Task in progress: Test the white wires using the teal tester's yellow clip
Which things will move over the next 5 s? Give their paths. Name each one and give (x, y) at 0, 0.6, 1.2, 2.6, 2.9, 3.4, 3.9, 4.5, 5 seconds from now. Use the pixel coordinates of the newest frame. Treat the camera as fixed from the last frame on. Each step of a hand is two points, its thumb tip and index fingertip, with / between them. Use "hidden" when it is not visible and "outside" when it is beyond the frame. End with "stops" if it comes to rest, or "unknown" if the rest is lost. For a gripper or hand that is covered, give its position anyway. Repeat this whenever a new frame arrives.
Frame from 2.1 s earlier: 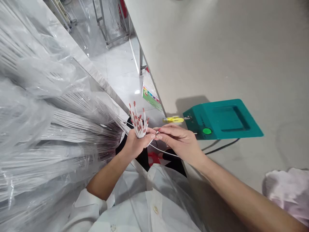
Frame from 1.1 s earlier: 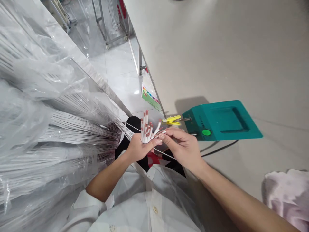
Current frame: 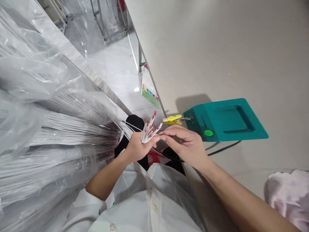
bundle of white wires with red tips: (148, 134) (141, 129) (145, 133) (139, 133) (141, 137) (139, 138) (147, 141) (150, 141) (146, 132)
left hand: (159, 137)/(156, 147) (155, 134)/(154, 140) (159, 140)/(158, 143) (154, 139)/(156, 141) (157, 141)/(159, 145) (156, 140)/(158, 144) (158, 143)/(159, 146) (160, 145)/(161, 148) (160, 134)/(156, 126)
right hand: (163, 135)/(161, 137) (165, 144)/(158, 145) (167, 135)/(161, 132) (158, 139)/(155, 137) (155, 136)/(153, 136) (156, 136)/(153, 139) (162, 144)/(162, 146) (163, 140)/(158, 142) (178, 127)/(174, 121)

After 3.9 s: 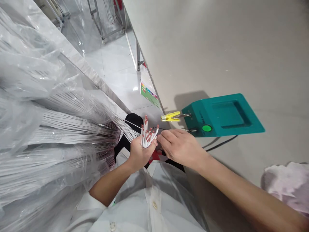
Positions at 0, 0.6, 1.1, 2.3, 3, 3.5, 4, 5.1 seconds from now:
bundle of white wires with red tips: (147, 139) (149, 138) (145, 129) (151, 120) (139, 131) (140, 133) (148, 132) (146, 132)
left hand: (157, 140)/(159, 143) (159, 142)/(161, 144) (159, 131)/(155, 123) (165, 123)/(161, 115) (155, 134)/(156, 136) (155, 137)/(156, 133) (160, 142)/(159, 127) (156, 134)/(157, 135)
right hand: (161, 141)/(161, 142) (163, 137)/(158, 139) (177, 123)/(173, 117) (171, 122)/(167, 110) (156, 135)/(152, 132) (181, 125)/(174, 126) (152, 136)/(150, 138) (158, 131)/(158, 133)

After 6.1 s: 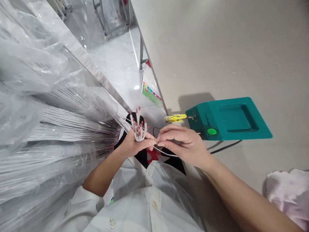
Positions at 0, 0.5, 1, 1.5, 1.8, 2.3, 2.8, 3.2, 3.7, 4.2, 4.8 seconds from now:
bundle of white wires with red tips: (139, 133) (137, 129) (142, 136) (137, 135) (141, 137) (144, 128) (146, 118) (151, 120) (148, 122) (137, 126) (140, 134)
left hand: (156, 142)/(153, 149) (152, 137)/(153, 140) (157, 138)/(157, 146) (152, 136)/(154, 145) (156, 141)/(157, 147) (158, 133)/(157, 127) (164, 121)/(162, 113) (168, 124)/(164, 115) (163, 125)/(161, 116) (154, 130)/(155, 130) (156, 143)/(157, 142)
right hand: (159, 142)/(157, 145) (156, 137)/(153, 136) (156, 133)/(153, 137) (165, 139)/(158, 140) (160, 137)/(155, 140) (180, 127)/(178, 121) (183, 117)/(185, 124) (180, 119)/(185, 124) (172, 126)/(170, 111) (161, 133)/(155, 129) (161, 146)/(157, 144)

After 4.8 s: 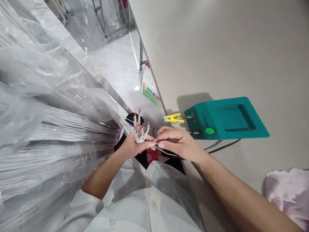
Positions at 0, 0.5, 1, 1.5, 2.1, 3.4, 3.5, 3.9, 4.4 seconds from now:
bundle of white wires with red tips: (140, 134) (147, 133) (128, 123) (138, 128) (147, 131) (138, 130) (139, 132) stops
left hand: (155, 143)/(156, 142) (162, 142)/(159, 142) (144, 122)/(144, 120) (152, 127)/(155, 129) (157, 134)/(157, 135) (154, 135)/(155, 141) (154, 135)/(155, 141) (154, 137)/(156, 142) (155, 138)/(155, 145)
right hand: (159, 145)/(156, 144) (157, 134)/(154, 137) (158, 133)/(154, 136) (158, 133)/(153, 133) (160, 131)/(157, 133) (156, 134)/(152, 135) (157, 134)/(154, 134) (159, 134)/(155, 135) (157, 136)/(154, 137)

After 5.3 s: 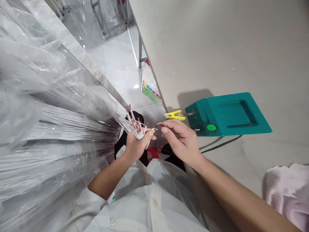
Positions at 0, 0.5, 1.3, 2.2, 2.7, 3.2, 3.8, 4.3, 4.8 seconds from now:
bundle of white wires with red tips: (138, 131) (137, 131) (136, 135) (144, 127) (148, 119) (156, 117) (147, 121) (140, 128) (142, 130)
left hand: (153, 131)/(154, 136) (153, 130)/(154, 137) (150, 135)/(152, 141) (155, 128)/(154, 120) (164, 120)/(160, 112) (167, 123)/(165, 115) (161, 123)/(158, 115) (155, 131)/(159, 134) (156, 134)/(158, 134)
right hand: (163, 130)/(159, 128) (161, 131)/(162, 136) (159, 135)/(158, 137) (173, 132)/(170, 138) (179, 116)/(181, 115) (181, 116)/(181, 114) (173, 122)/(173, 107) (158, 133)/(154, 129) (163, 149)/(158, 139)

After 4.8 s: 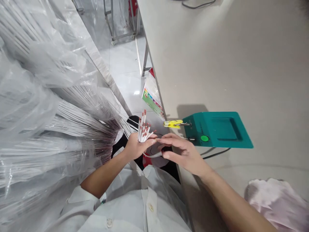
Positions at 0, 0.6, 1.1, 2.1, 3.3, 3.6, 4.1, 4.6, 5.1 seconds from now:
bundle of white wires with red tips: (143, 133) (138, 130) (148, 135) (147, 133) (146, 134) (140, 130) (147, 136) (146, 136) (141, 134)
left hand: (156, 138)/(158, 139) (154, 131)/(156, 133) (160, 135)/(161, 131) (162, 136)/(161, 140) (161, 143)/(160, 149) (158, 139)/(157, 142) (160, 139)/(160, 144) (159, 138)/(160, 143) (158, 137)/(159, 142)
right hand: (162, 152)/(158, 143) (165, 135)/(164, 141) (162, 139)/(158, 140) (166, 134)/(163, 137) (163, 142)/(161, 143) (162, 139)/(158, 138) (163, 137)/(157, 138) (165, 134)/(162, 135) (162, 134)/(161, 139)

